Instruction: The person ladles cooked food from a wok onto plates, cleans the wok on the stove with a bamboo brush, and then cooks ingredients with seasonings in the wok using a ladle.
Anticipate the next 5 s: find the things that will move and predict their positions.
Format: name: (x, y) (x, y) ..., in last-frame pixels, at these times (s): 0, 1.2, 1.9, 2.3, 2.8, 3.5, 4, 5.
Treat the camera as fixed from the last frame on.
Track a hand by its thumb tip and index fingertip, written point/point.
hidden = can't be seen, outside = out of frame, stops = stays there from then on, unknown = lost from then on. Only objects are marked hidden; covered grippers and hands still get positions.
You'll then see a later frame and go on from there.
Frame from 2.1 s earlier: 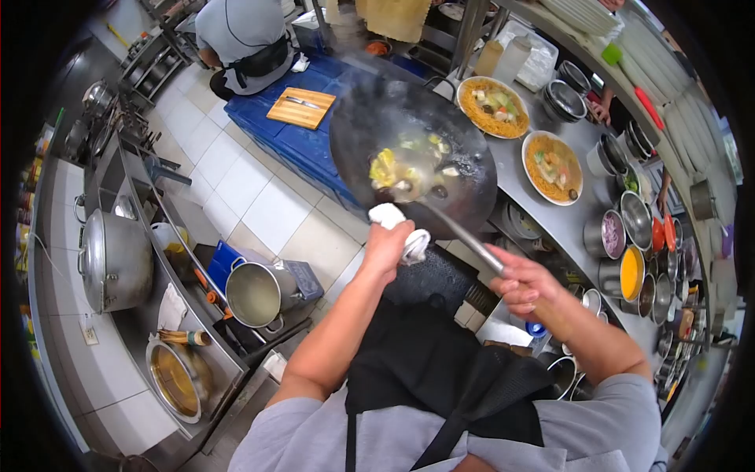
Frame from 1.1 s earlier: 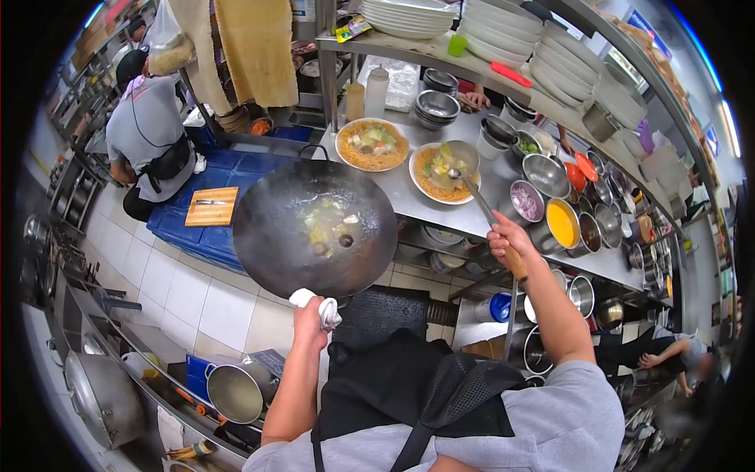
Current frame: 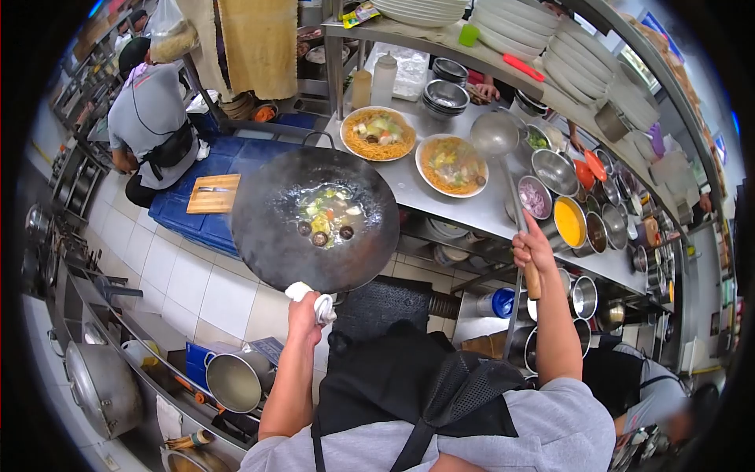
black wok: (315, 219) (308, 219) (312, 219) (313, 219) (300, 225) (245, 280) (265, 275) (331, 180)
steel ladle with wooden handle: (516, 201) (426, 183) (427, 181) (489, 188) (395, 208) (315, 272) (315, 308) (479, 193)
white cloth: (311, 301) (304, 297) (305, 296) (305, 298) (299, 302) (272, 338) (272, 350) (315, 275)
left hand: (317, 293)/(316, 292) (309, 290)/(309, 289) (310, 289)/(310, 287) (310, 292)/(310, 291) (304, 296)/(302, 291) (275, 334)/(269, 330) (276, 345)/(272, 343) (311, 262)/(316, 263)
right hand: (520, 234)/(523, 209) (432, 213)/(435, 189) (438, 212)/(437, 186) (501, 233)/(501, 200) (427, 250)/(415, 212) (357, 300)/(336, 270) (363, 325)/(344, 310) (483, 240)/(486, 213)

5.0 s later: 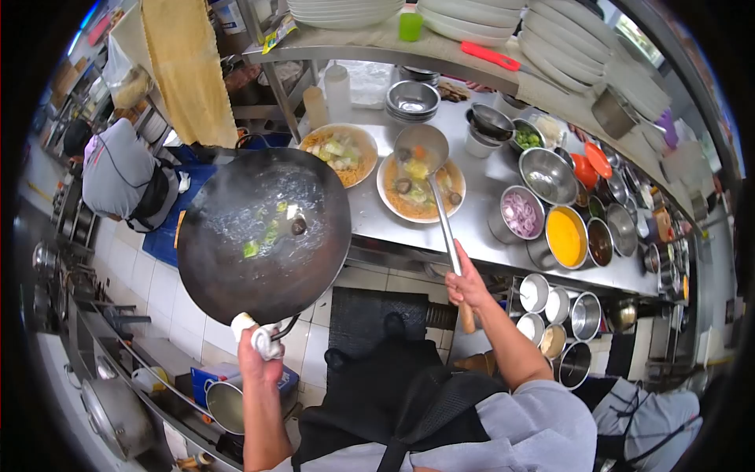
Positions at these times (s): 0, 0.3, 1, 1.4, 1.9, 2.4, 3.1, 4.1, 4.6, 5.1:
black wok: (264, 235) (238, 254) (238, 262) (237, 258) (228, 260) (210, 280) (216, 277) (222, 212) (228, 188) (228, 177)
steel ladle with wooden handle: (444, 222) (457, 209) (396, 192) (384, 178) (280, 241) (263, 256) (227, 312) (361, 176) (342, 174) (344, 160)
white cloth: (258, 336) (247, 348) (255, 349) (253, 344) (239, 349) (218, 362) (201, 361) (219, 286) (228, 255) (228, 239)
left hand: (252, 324)/(258, 324) (238, 337)/(245, 336) (249, 340)/(253, 338) (247, 335)/(252, 336) (246, 341)/(242, 337) (229, 355)/(221, 349) (208, 352)/(208, 350) (225, 281)/(221, 279) (230, 249)/(229, 249) (227, 233)/(230, 233)
right hand: (448, 280)/(455, 244) (458, 266)/(466, 233) (418, 235)/(413, 199) (403, 227)/(399, 193) (321, 279)/(296, 241) (306, 303)/(282, 262) (266, 359)/(261, 322) (403, 216)/(384, 182) (426, 177)/(389, 167) (421, 167)/(387, 158)

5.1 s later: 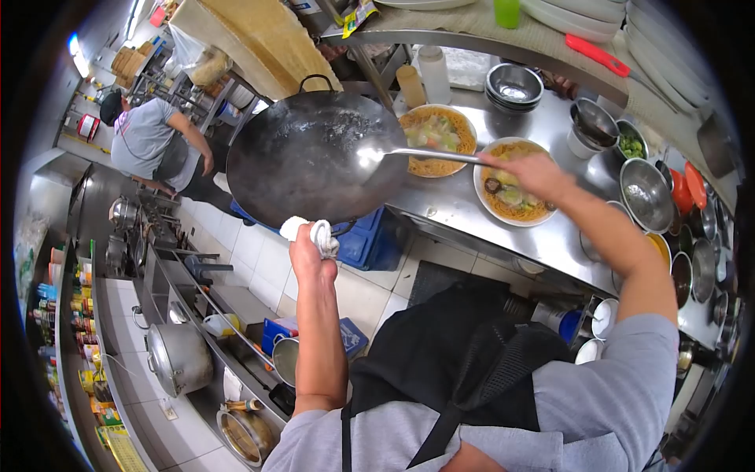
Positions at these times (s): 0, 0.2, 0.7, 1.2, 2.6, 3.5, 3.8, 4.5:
black wok: (316, 160) (318, 153) (313, 149) (307, 229) outside stops
steel ladle with wooden handle: (439, 155) (476, 113) (459, 133) (389, 205) outside outside outside outside
white cloth: (311, 234) (319, 225) (303, 220) (298, 306) outside outside stops
left hand: (312, 223)/(315, 223) (319, 215)/(320, 214) (305, 204)/(307, 206) (287, 298)/(296, 301) outside outside outside outside
right hand: (519, 172)/(484, 158) (561, 120)/(522, 111) (535, 160)/(498, 139) (474, 243)/(435, 208) outside outside outside outside

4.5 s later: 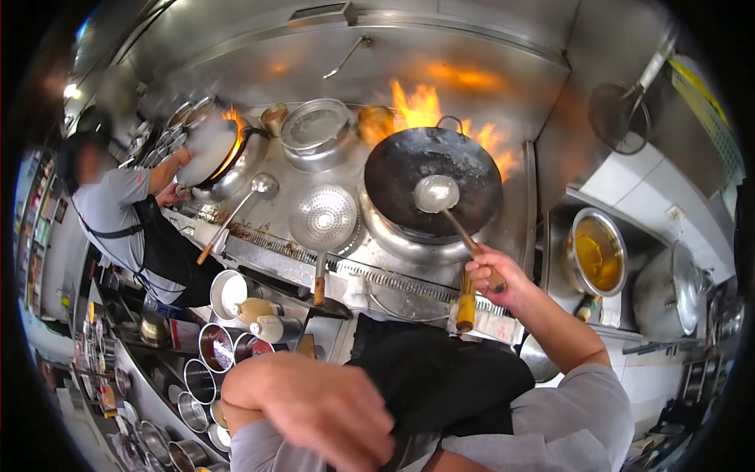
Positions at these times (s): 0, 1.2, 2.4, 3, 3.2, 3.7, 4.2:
steel ladle with wooden handle: (460, 230) (303, 135) (492, 172) (474, 191) (450, 217) (369, 181) (391, 137)
perforated steel skimmer: (323, 218) (312, 220) (428, 155) (362, 140) (316, 192) (363, 206) (363, 206)
bamboo brush with yellow handle: (466, 301) (466, 301) (466, 301) (466, 301) (466, 301) (468, 291) (483, 183)
left hand: (349, 471)/(352, 458) (317, 273)/(318, 275) (429, 212)/(427, 212) (362, 235)/(345, 212) (323, 270)/(318, 256) (354, 194)/(345, 182) (370, 92)/(365, 102)
right hand: (476, 259)/(475, 245) (301, 146)/(300, 146) (494, 240)/(500, 207) (476, 251)/(483, 217) (470, 265)/(471, 246) (458, 318)/(473, 290) (494, 208)/(498, 182)

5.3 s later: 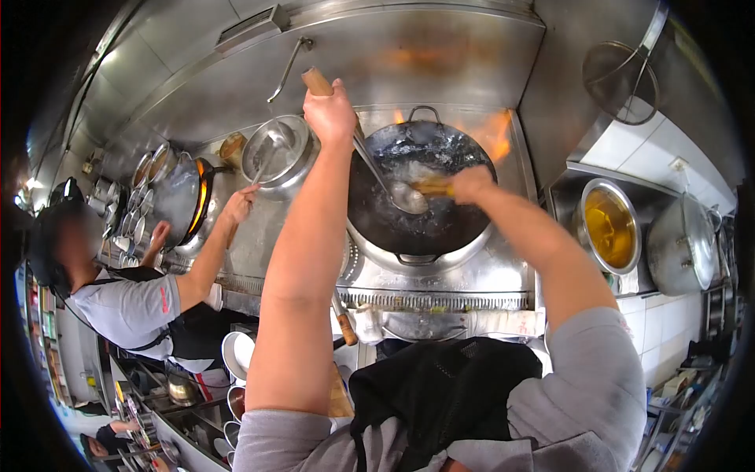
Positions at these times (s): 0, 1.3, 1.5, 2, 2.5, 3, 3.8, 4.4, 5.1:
steel ladle with wooden handle: (368, 159) (377, 146) (384, 149) (377, 143) (360, 161) (339, 170) (382, 178) (405, 247) (393, 245)
bamboo brush with yellow handle: (439, 186) (413, 204) (448, 171) (416, 183) (454, 186) (425, 175) (463, 160) (444, 180) (438, 181)
left hand: (339, 84)/(332, 91) (362, 59)/(351, 65) (374, 58)/(361, 64) (359, 60)/(347, 65) (325, 79)/(313, 89) (279, 113)/(281, 123) (362, 171)/(356, 180) (431, 322)/(423, 321) (425, 321)/(414, 320)
right hand: (462, 194)/(460, 188) (438, 223)/(435, 219) (464, 182)/(464, 180) (441, 196)/(439, 192) (469, 196)/(467, 192) (439, 186)/(437, 177) (482, 176)/(475, 164) (464, 193)/(460, 189) (457, 199)/(448, 190)

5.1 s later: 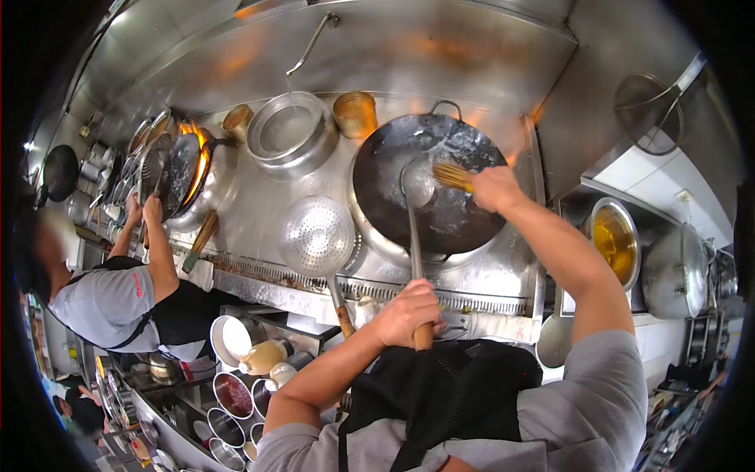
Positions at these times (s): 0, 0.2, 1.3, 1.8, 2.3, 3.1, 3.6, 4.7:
steel ladle with wooden handle: (415, 242) (408, 237) (396, 141) (403, 130) (376, 162) (316, 241) (309, 224) (374, 226)
bamboo brush with yellow handle: (459, 179) (460, 195) (460, 162) (477, 161) (463, 165) (434, 172) (451, 201) (435, 188)
left hand: (442, 324)/(431, 322) (433, 300)/(421, 302) (371, 55)/(369, 66) (393, 47)/(389, 55) (493, 163)/(485, 165) (289, 261)/(289, 261) (274, 220)/(276, 229) (353, 278)/(338, 277)
right hand: (478, 201)/(469, 191) (488, 210)/(472, 195) (475, 180)/(474, 176) (491, 182)/(489, 178) (497, 184)/(491, 178) (473, 236)/(457, 189) (463, 235)/(466, 189) (476, 220)/(459, 184)

